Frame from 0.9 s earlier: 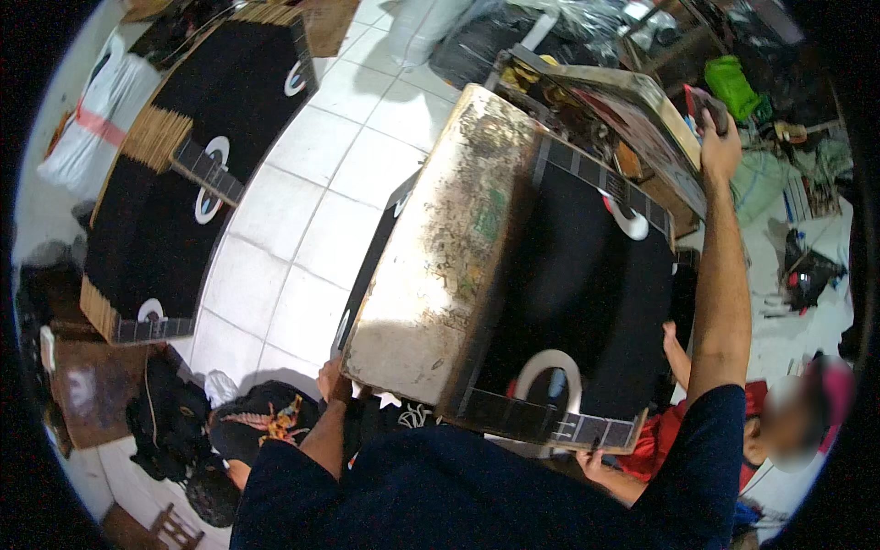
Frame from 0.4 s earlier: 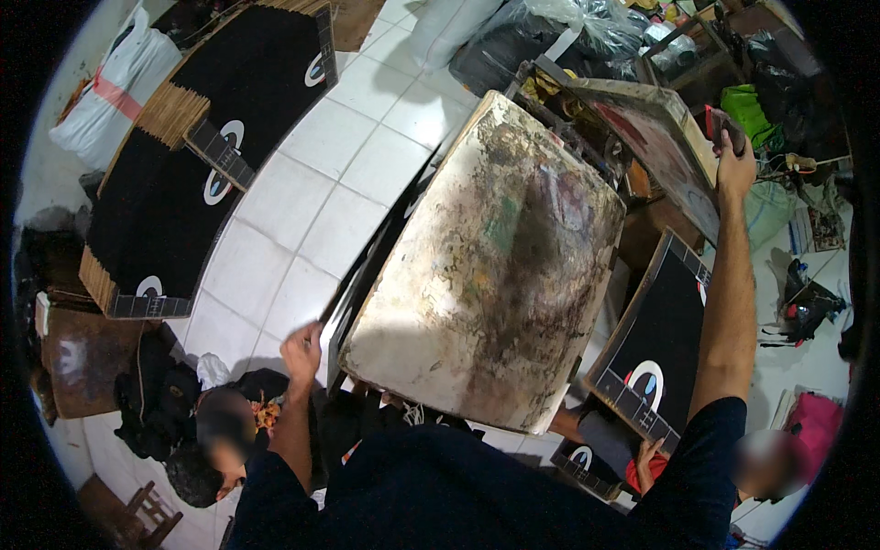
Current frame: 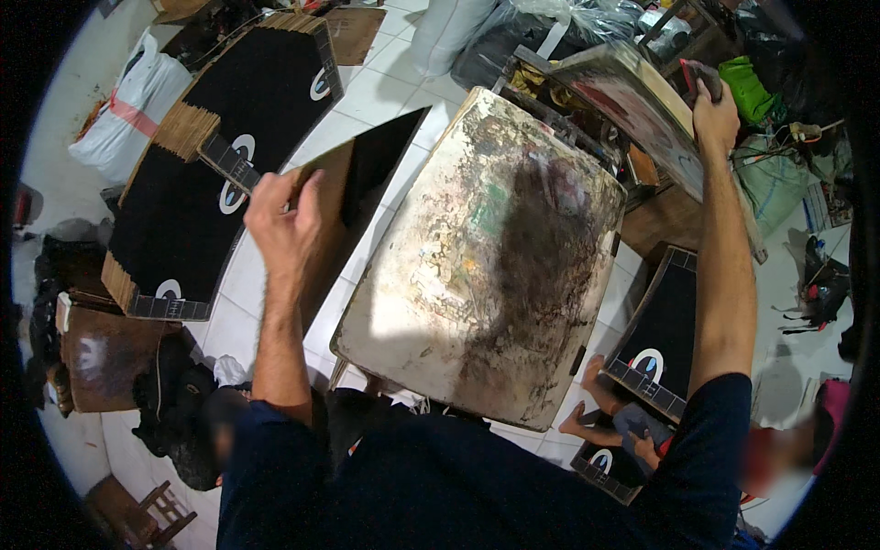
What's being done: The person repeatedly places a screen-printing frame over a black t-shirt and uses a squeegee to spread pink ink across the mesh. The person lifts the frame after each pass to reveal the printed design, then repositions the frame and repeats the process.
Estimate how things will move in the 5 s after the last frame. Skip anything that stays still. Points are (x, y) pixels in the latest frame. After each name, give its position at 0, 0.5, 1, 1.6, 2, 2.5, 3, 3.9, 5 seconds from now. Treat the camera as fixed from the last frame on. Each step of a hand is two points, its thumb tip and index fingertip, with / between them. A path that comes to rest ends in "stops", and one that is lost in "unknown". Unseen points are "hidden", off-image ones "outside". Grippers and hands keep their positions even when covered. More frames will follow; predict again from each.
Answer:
wooden screen-printing frame: (646, 121) (652, 127) (654, 119) (666, 147) (678, 157) (662, 133) (672, 145) hidden (565, 213)
small squeegee: (701, 80) (688, 64) (705, 83) hidden hidden hidden hidden hidden (548, 159)
black t-shirt on a board: (351, 199) (462, 260) (458, 247) (482, 283) (490, 277) (494, 265) (492, 273) stops
left hand: (317, 180)/(310, 178) (542, 424)/(550, 385) (293, 302)/(300, 323) (346, 328)/(320, 315) (362, 316)/(331, 299) (369, 303)/(333, 287) (365, 306)/(331, 282) (367, 300)/(330, 284) (484, 262)/(457, 222)
right hand: (701, 81)/(711, 76) (687, 66)/(698, 58) (703, 76)/(710, 72) (701, 83)/(708, 81) (703, 72)/(712, 74) (706, 75)/(714, 74) (702, 72)/(710, 68) (711, 56)/(719, 48) (551, 169)/(551, 154)

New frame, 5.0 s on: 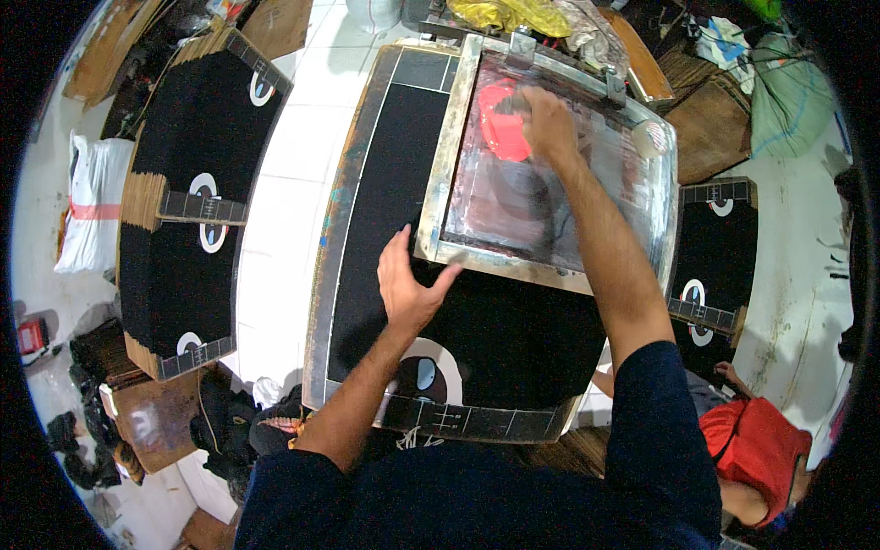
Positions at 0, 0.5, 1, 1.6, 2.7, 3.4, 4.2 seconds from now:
wooden screen-printing frame: (553, 172) (548, 167) (548, 165) (538, 167) (575, 61) (634, 18) (642, 5)
small squeegee: (514, 104) (516, 112) (523, 141) (512, 93) (711, 38) outside hidden
black t-shirt on a board: (461, 286) (461, 286) (461, 286) (461, 286) (448, 283) (652, 320) (652, 320)
black t-shirt on a board: hidden hidden hidden hidden (318, 275) (366, 252) (213, 268)
left hand: (451, 269)/(405, 230) (458, 274)/(416, 219) (454, 270)/(414, 216) (452, 270)/(416, 224) (389, 199)/(327, 160) (362, 364)/(353, 350) (206, 410)/(197, 403)
right hand: (522, 117)/(517, 98) (526, 121)/(514, 100) (534, 145)/(526, 133) (516, 100)/(512, 79) (711, 56)/(728, 47) unknown

